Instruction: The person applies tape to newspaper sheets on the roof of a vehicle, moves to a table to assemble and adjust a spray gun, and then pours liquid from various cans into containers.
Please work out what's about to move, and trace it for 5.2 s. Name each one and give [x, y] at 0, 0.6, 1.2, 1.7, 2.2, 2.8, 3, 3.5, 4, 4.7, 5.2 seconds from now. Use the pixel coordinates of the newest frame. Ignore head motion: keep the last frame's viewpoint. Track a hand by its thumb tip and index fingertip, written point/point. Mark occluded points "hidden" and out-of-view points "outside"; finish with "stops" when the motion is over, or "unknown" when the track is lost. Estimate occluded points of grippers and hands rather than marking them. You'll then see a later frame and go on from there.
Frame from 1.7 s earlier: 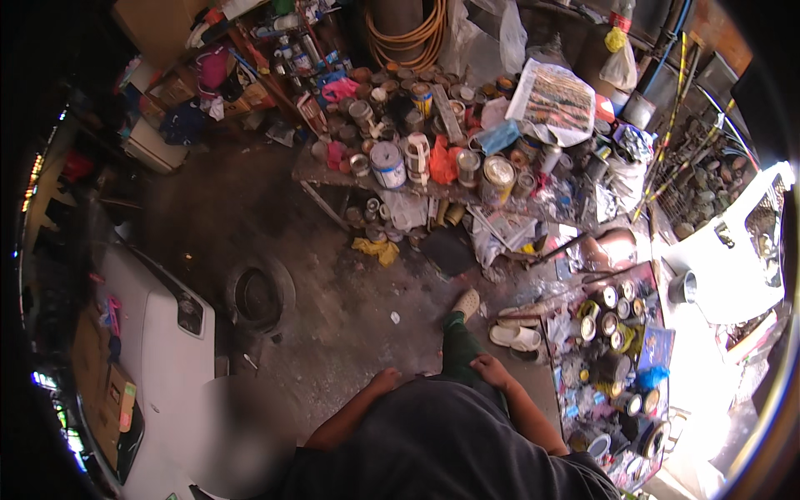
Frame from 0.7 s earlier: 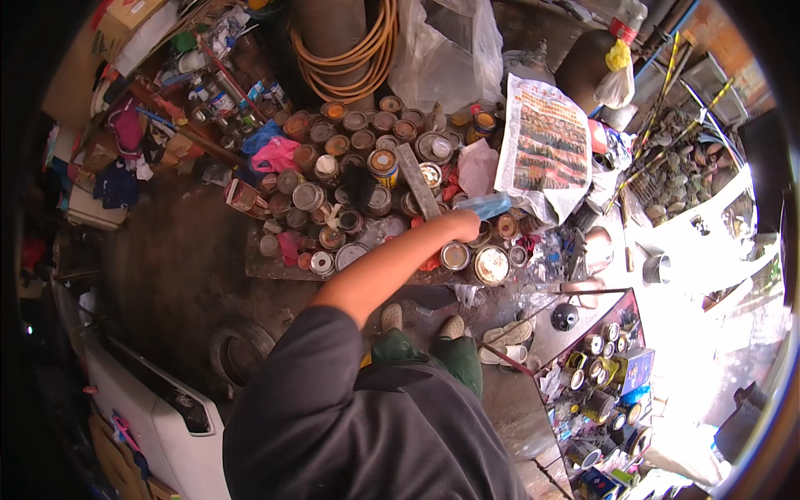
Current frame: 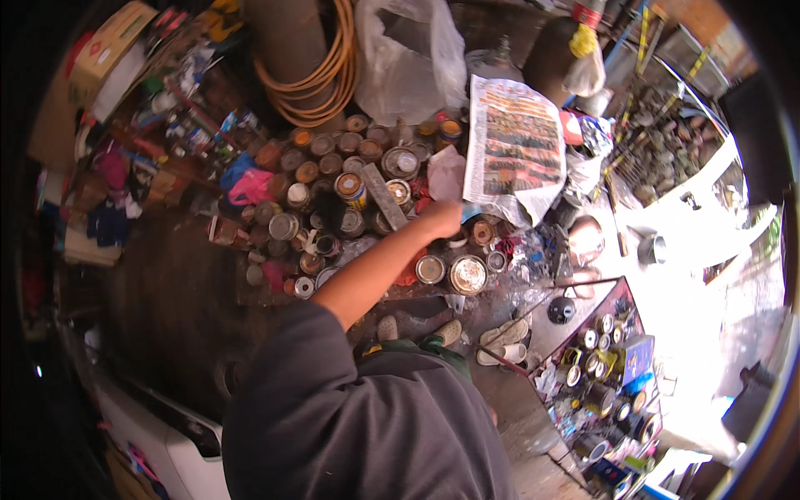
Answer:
black mesh straining cloth: hidden [425, 249] [418, 335] [429, 372] [430, 372] [408, 345] [406, 366] [404, 400] [577, 442] [484, 432] [500, 492]
blue face mask: [469, 212] [429, 215] [444, 241] [434, 219] stops
left hand: [451, 225]/[451, 223] [396, 235]/[398, 222] [428, 211]/[434, 206] [430, 196]/[435, 181] [431, 381]/[449, 373] [420, 339]/[425, 342] [418, 360]/[426, 363] [398, 400]/[402, 403] [354, 325]/[353, 334] [453, 387]/[462, 382] [513, 490]/[510, 490]
right hand: [478, 403]/[478, 403] [440, 278]/[458, 251] [422, 358]/[432, 357] [429, 383]/[437, 384] [439, 379]/[438, 378] [482, 387]/[507, 365] [410, 388]/[435, 349] [420, 404]/[415, 412] [590, 444]/[585, 434] [498, 435]/[482, 430] outside

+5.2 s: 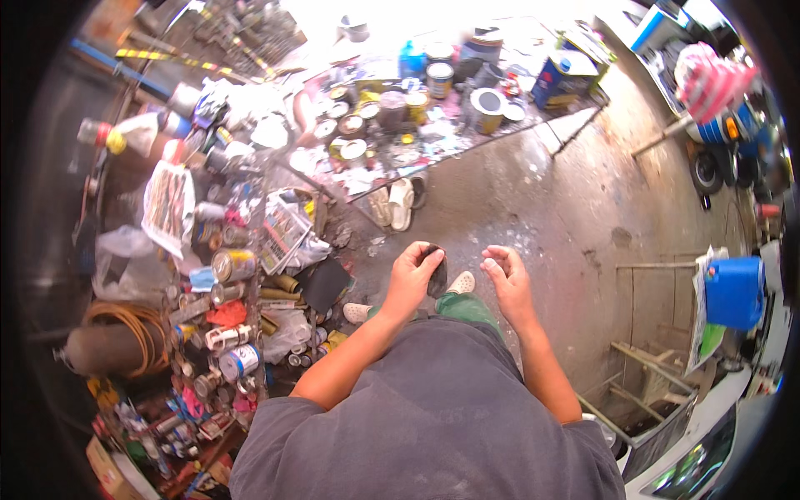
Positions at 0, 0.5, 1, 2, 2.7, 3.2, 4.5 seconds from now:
black mesh straining cloth: [435, 271] [538, 248] [557, 186] [534, 68] [555, 86] [546, 85] [545, 171]
left hand: [439, 253]/[440, 255] [531, 222]/[535, 222] [558, 166]/[562, 170] [518, 64]/[514, 63] [484, 65]/[505, 78] [507, 51]/[519, 52] [545, 130]/[546, 140]
right hand: [482, 264]/[485, 252] [553, 249]/[543, 248] [569, 185]/[569, 173] [552, 70]/[550, 74] [562, 77]/[561, 79] [565, 109]/[564, 109] [539, 164]/[538, 172]

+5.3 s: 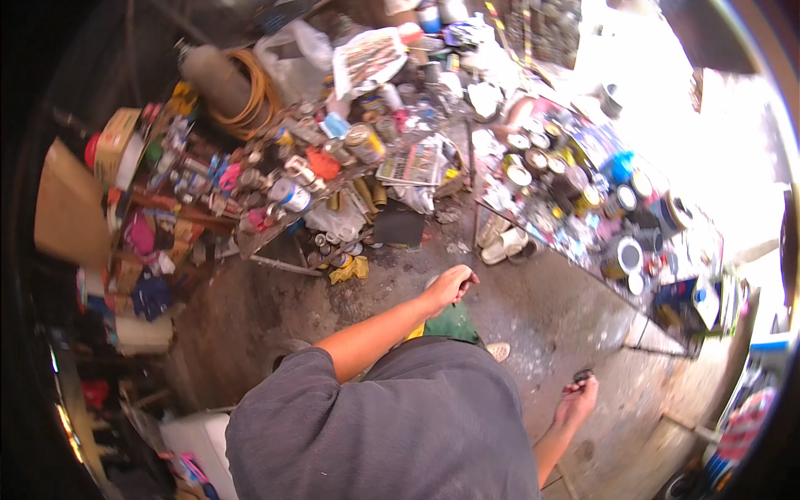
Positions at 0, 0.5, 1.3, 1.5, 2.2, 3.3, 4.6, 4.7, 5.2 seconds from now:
black mesh straining cloth: [581, 377] [482, 294] [434, 263] [432, 266] [466, 279] [616, 351] [652, 255] [647, 255] [638, 251]
small black mesh scrap: [464, 286] [280, 195] hidden hidden hidden hidden hidden hidden hidden
left hand: [466, 269]/[475, 279] [274, 186]/[280, 180] [289, 148]/[291, 137] [290, 151]/[292, 145] [439, 281]/[472, 252] [622, 344]/[622, 346] [647, 246]/[652, 241] [645, 243]/[651, 235] [636, 247]/[637, 231]
right hand: [594, 379]/[588, 378] [496, 278]/[493, 281] [447, 253]/[445, 256] [444, 256]/[442, 259] [486, 288]/[481, 280] [627, 365]/[626, 353] [660, 264]/[661, 265] [655, 263]/[657, 264] [648, 260]/[646, 258]

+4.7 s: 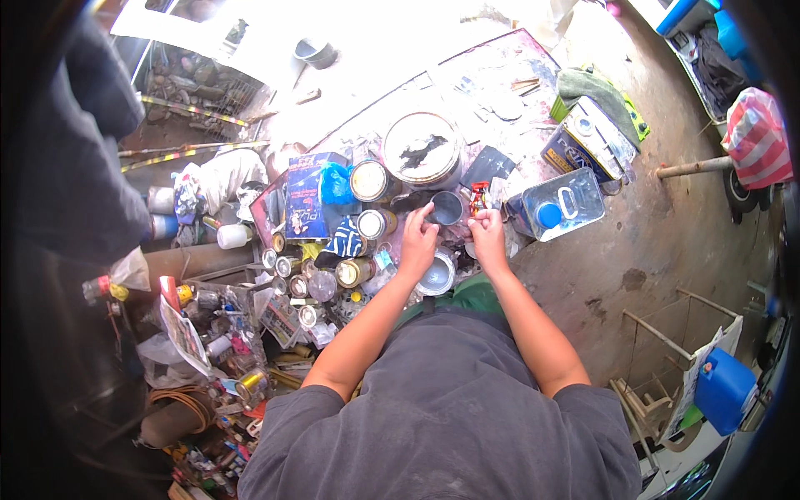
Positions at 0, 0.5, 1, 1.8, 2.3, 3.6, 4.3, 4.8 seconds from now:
black mesh straining cloth: [451, 229] [445, 221] [445, 214] [434, 218] [434, 217] [321, 318] [341, 324] [392, 299]
gray plastic mixing cup: [445, 209] [445, 209] [445, 209] [434, 219] [433, 219] [331, 311] [341, 323] [389, 304]
open can of gray paint: [435, 274] [435, 274] [435, 274] [435, 274] [435, 274] [418, 248] [429, 267] [379, 309]
left hand: [435, 228]/[433, 208] [437, 229]/[423, 207] [465, 224]/[425, 203] [449, 233]/[421, 203] [445, 238]/[423, 197] [351, 325]/[302, 297] [367, 329]/[317, 313] [414, 310]/[365, 286]
right hand: [469, 218]/[474, 212] [466, 206]/[463, 203] [463, 217]/[460, 212] [445, 206]/[439, 198] [445, 200]/[435, 198] [416, 271]/[435, 224] [448, 291]/[438, 230] [447, 308]/[337, 286]

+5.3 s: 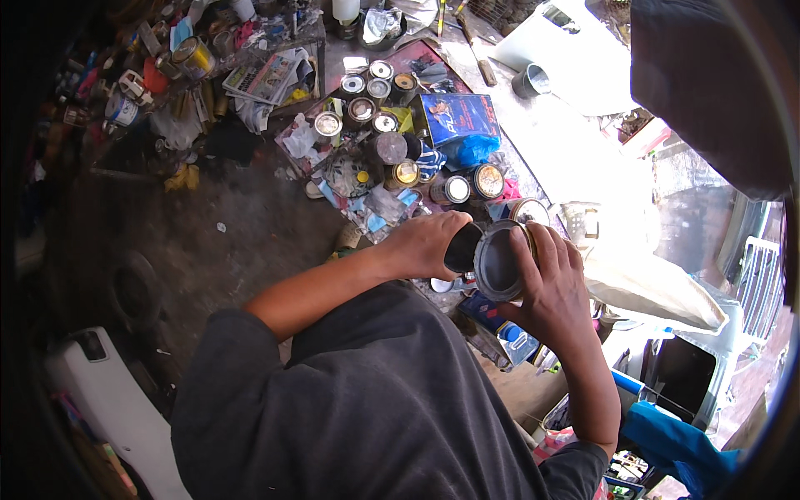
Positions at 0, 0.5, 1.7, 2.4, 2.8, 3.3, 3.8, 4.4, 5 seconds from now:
black mesh straining cloth: [462, 247] [464, 250] [464, 256] [461, 259] [462, 261] [461, 262] [456, 247] [417, 234] [408, 262]
gray plastic mixing cup: [460, 247] [460, 251] [461, 258] [460, 261] [459, 263] [459, 263] [466, 248] [446, 239] [447, 268]
open can of gray paint: [508, 260] [513, 261] [519, 268] [521, 275] [519, 277] [518, 275] [515, 279] [506, 273] [447, 230]
left hand: [458, 274]/[469, 218] [460, 273]/[470, 220] [459, 279]/[471, 226] [456, 282]/[472, 229] [456, 283]/[472, 230] [456, 284]/[473, 232] [448, 270]/[465, 220] [421, 260]/[422, 203] [416, 281]/[411, 232]
right hand: [507, 304]/[514, 229] [512, 305]/[507, 230] [512, 303]/[499, 239] [512, 296]/[493, 249] [514, 296]/[490, 251] [511, 309]/[505, 245] [484, 306]/[563, 265] [482, 288]/[543, 281] [430, 243]/[471, 226]

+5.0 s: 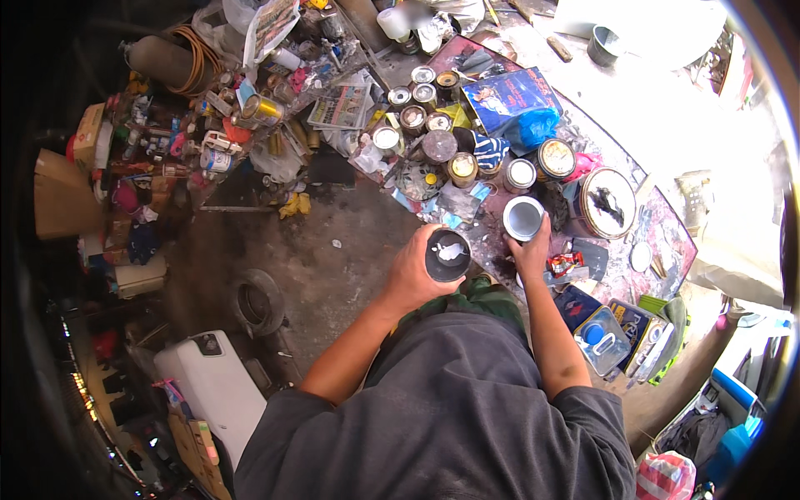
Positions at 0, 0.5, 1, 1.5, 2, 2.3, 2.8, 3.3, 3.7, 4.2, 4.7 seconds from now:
black mesh straining cloth: [446, 255] [493, 247] [495, 222] [496, 201] [499, 195] [498, 194] [494, 195] [491, 193] [494, 202] [520, 248] [538, 265]
gray plastic mixing cup: [446, 255] [491, 245] [499, 222] [498, 198] [500, 186] [500, 184] [506, 178] stops
left hand: [462, 276]/[441, 224] [503, 263]/[485, 215] [502, 241]/[488, 197] [501, 219]/[491, 178] [499, 211]/[496, 173] [489, 205]/[499, 176] [490, 177]/[488, 178] [484, 175]/[483, 176] [488, 185]/[485, 183] [476, 228]/[475, 208] [477, 213]/[472, 206]
right hand: [508, 237]/[547, 212] [510, 260]/[518, 254] [501, 246]/[508, 241] [500, 220]/[503, 220] [496, 211]/[499, 212] [499, 209]/[502, 210] [500, 205]/[503, 208] [500, 202]/[502, 205] [512, 211]/[514, 214] [534, 252]/[532, 255] [538, 274]/[550, 265]

